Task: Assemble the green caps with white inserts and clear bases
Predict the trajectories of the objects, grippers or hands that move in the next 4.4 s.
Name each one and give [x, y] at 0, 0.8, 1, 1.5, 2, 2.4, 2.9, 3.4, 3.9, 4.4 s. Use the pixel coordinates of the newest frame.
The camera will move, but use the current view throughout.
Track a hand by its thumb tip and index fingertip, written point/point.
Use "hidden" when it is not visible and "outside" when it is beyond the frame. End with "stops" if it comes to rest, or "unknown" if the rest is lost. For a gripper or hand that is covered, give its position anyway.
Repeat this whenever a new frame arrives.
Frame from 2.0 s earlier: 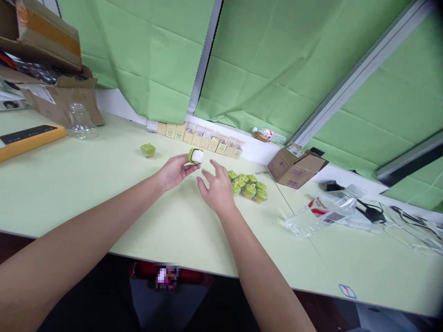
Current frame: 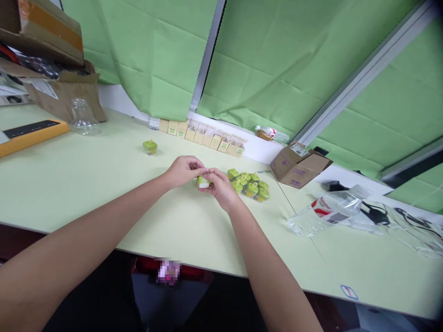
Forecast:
green cap: [201, 181] [210, 175] [212, 172] [203, 179] [203, 178] [175, 158] [157, 143] stops
clear plastic base: hidden [187, 167] [196, 176] hidden hidden hidden hidden [156, 148] stops
left hand: [209, 171]/[205, 172] [193, 174]/[193, 158] [199, 185]/[203, 167] [205, 190]/[207, 178] [208, 185]/[209, 179] [179, 160]/[177, 155] [177, 165]/[177, 157] [179, 166]/[175, 155] [180, 164]/[178, 155] [191, 173]/[192, 166]
right hand: [205, 176]/[206, 175] [211, 169]/[212, 171] [214, 167]/[214, 167] [205, 174]/[205, 175] [208, 173]/[208, 172] [223, 175]/[222, 174] [228, 176]/[225, 173] [233, 174]/[231, 171] [238, 171]/[236, 171] [245, 174]/[241, 174]

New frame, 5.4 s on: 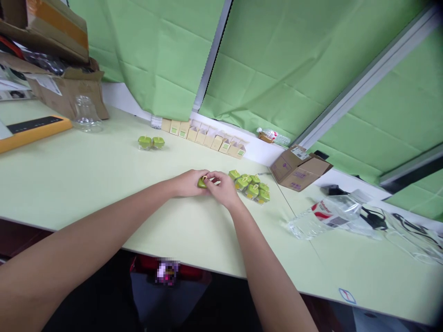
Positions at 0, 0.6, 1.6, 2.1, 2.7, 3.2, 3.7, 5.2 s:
green cap: [203, 182] [217, 178] [217, 175] [216, 176] [216, 174] [210, 179] stops
left hand: [211, 193]/[213, 182] [197, 174]/[202, 159] unknown
right hand: [207, 181]/[205, 179] [216, 171]/[217, 173] [209, 176]/[211, 176] [208, 176]/[211, 177] [210, 173]/[212, 174] [211, 178]/[210, 178] [210, 180]/[210, 180] [214, 180]/[214, 181]

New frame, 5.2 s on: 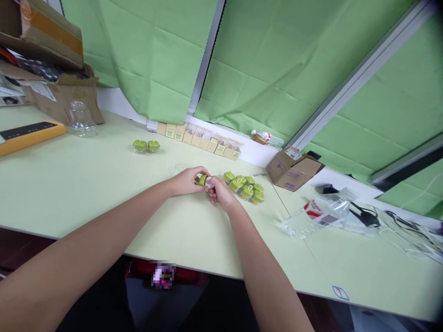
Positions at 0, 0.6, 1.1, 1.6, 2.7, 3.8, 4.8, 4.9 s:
left hand: [208, 190]/[211, 179] [202, 181]/[205, 170] [203, 183]/[209, 173] [201, 185]/[214, 177] [205, 181]/[203, 172] [203, 181]/[207, 170] [203, 184]/[215, 171] [203, 184]/[216, 172]
right hand: [209, 182]/[208, 183] [210, 181]/[214, 176] [206, 177]/[204, 177] [207, 178]/[206, 178] [213, 172]/[213, 174] [214, 171]/[214, 172] [209, 178]/[207, 176] [209, 178]/[206, 177]

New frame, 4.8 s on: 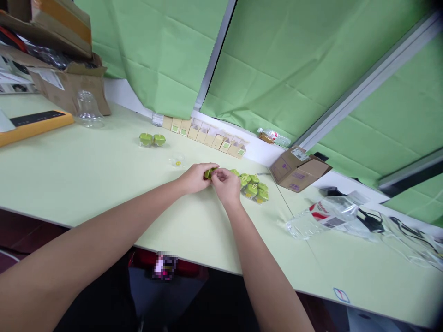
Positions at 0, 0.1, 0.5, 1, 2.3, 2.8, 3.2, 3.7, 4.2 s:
right hand: [214, 174]/[212, 172] [214, 175]/[211, 173] [213, 176]/[209, 174] [214, 175]/[211, 172] [214, 171]/[212, 169] [213, 172]/[211, 172] [215, 171]/[221, 169] [216, 170]/[217, 167] [212, 172]/[215, 168]

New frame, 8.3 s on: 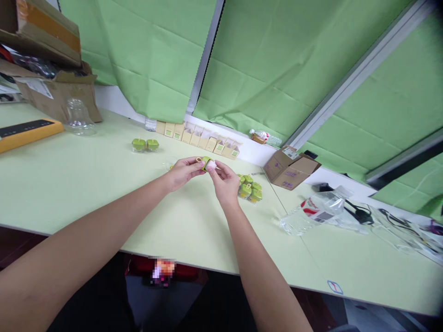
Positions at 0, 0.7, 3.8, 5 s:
green cap: [206, 163] [205, 162] [211, 173] [206, 172]
white insert: [211, 166] [209, 165] [208, 178] [203, 178]
left hand: [205, 162]/[209, 161] [205, 161]/[208, 161] [214, 169]/[212, 174] [208, 170]/[207, 173]

